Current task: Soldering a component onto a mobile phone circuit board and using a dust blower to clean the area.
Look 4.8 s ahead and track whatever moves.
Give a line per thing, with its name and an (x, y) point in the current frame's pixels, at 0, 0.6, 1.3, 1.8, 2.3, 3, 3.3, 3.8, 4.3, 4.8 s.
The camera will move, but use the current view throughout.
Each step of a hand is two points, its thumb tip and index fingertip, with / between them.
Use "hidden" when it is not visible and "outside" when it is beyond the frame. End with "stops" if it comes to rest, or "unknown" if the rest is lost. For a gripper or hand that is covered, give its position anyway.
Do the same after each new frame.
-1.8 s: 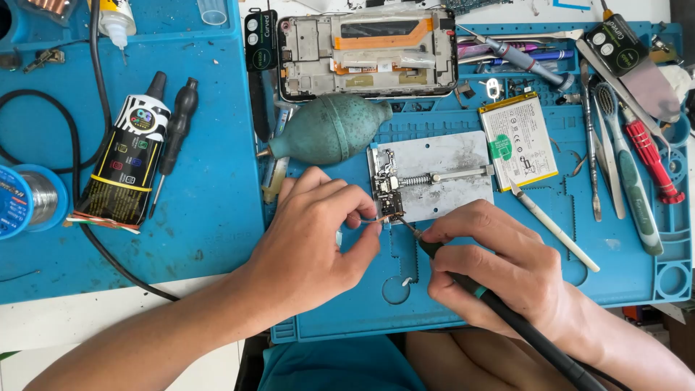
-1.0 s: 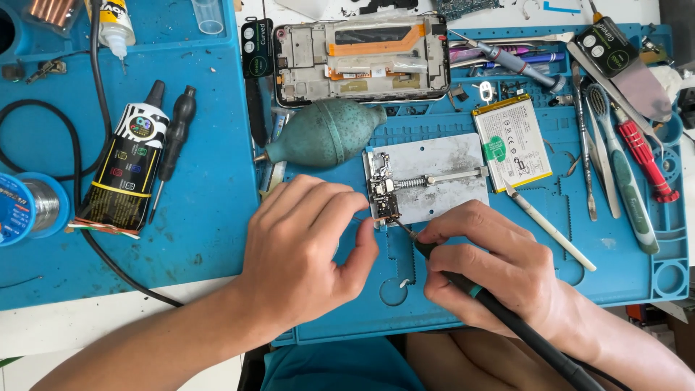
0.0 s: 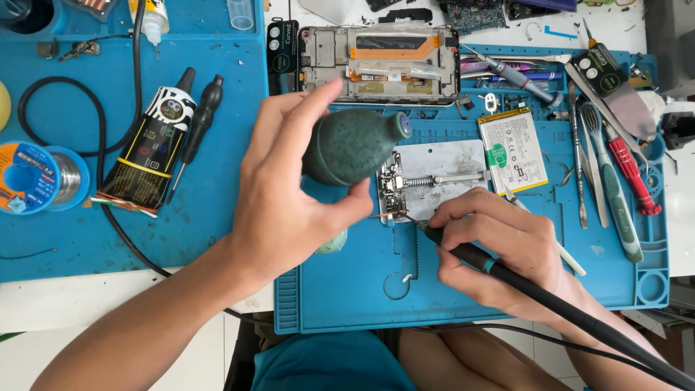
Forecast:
black soldering iron with teal ring: (508, 277) (508, 278) (507, 280) (498, 290) (501, 285) (503, 282) (507, 288) (507, 292) (499, 283) (505, 270)
green rubber dust blower: (350, 146) (376, 222) (369, 188) (346, 128) (347, 146) stops
copper desoldering wick on pale green spool: (335, 239) (335, 239) (335, 239) (335, 239) (335, 239) (383, 211) (385, 217) (384, 219) (382, 213) (378, 212)
left hand: (360, 174)/(337, 87) (381, 216)/(380, 204) (378, 225)/(365, 164) (363, 154)/(334, 123) (358, 173)/(366, 175) (374, 205)/(347, 223) (370, 211)/(342, 231) (373, 213)/(343, 232) (376, 209)/(343, 235) (370, 204)/(337, 232)
right hand: (439, 247)/(447, 253) (439, 247)/(448, 252) (437, 249)/(446, 256) (432, 259)/(442, 261) (435, 257)/(442, 258) (437, 254)/(443, 256) (439, 256)/(450, 262) (439, 259)/(453, 267) (433, 251)/(445, 257) (434, 244)/(448, 244)

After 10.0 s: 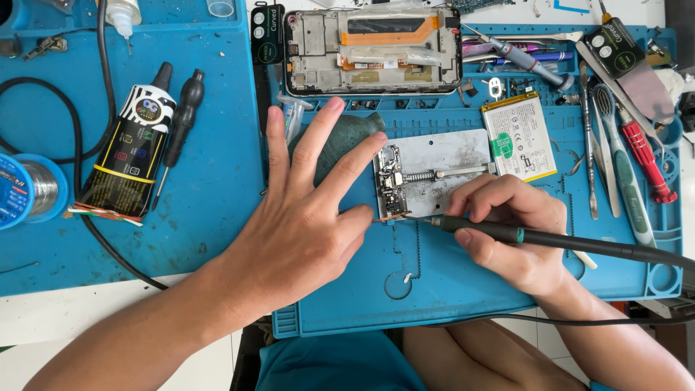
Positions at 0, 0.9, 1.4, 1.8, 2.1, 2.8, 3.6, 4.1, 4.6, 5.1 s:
black soldering iron with teal ring: (538, 238) (531, 244) (564, 245) (559, 239) (552, 248) (515, 255) (514, 252) (514, 249) stops
left hand: (366, 205)/(335, 233) (364, 199)/(330, 234) (371, 207)/(372, 207) (367, 232)/(377, 217) (363, 225)/(370, 225) (365, 227)/(366, 222) stops
right hand: (460, 232)/(478, 221) (455, 242)/(473, 225) (492, 221)/(511, 212) (484, 218)/(503, 207) (479, 235)/(498, 224) (438, 244)/(463, 232) (436, 242)/(460, 230) stops

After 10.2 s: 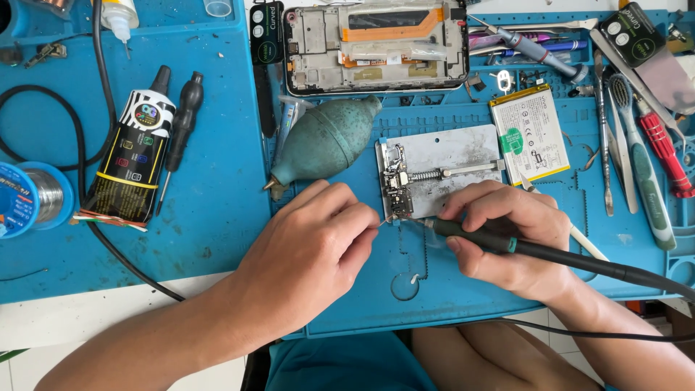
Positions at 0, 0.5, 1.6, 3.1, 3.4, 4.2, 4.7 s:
left hand: (373, 233)/(367, 234) (378, 231)/(370, 231) (374, 234)/(369, 230) (372, 218)/(363, 229) stops

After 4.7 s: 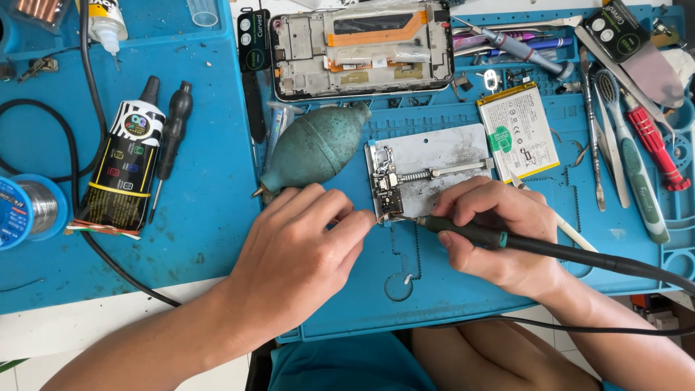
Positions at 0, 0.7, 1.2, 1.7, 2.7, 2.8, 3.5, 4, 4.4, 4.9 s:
left hand: (361, 224)/(362, 225) (359, 225)/(357, 229) (358, 224)/(356, 231) (367, 235)/(366, 232) (372, 241)/(381, 232) (371, 237)/(376, 237) (367, 239)/(364, 243) (368, 229)/(371, 237) (374, 241)/(368, 237) (370, 239)/(355, 244)

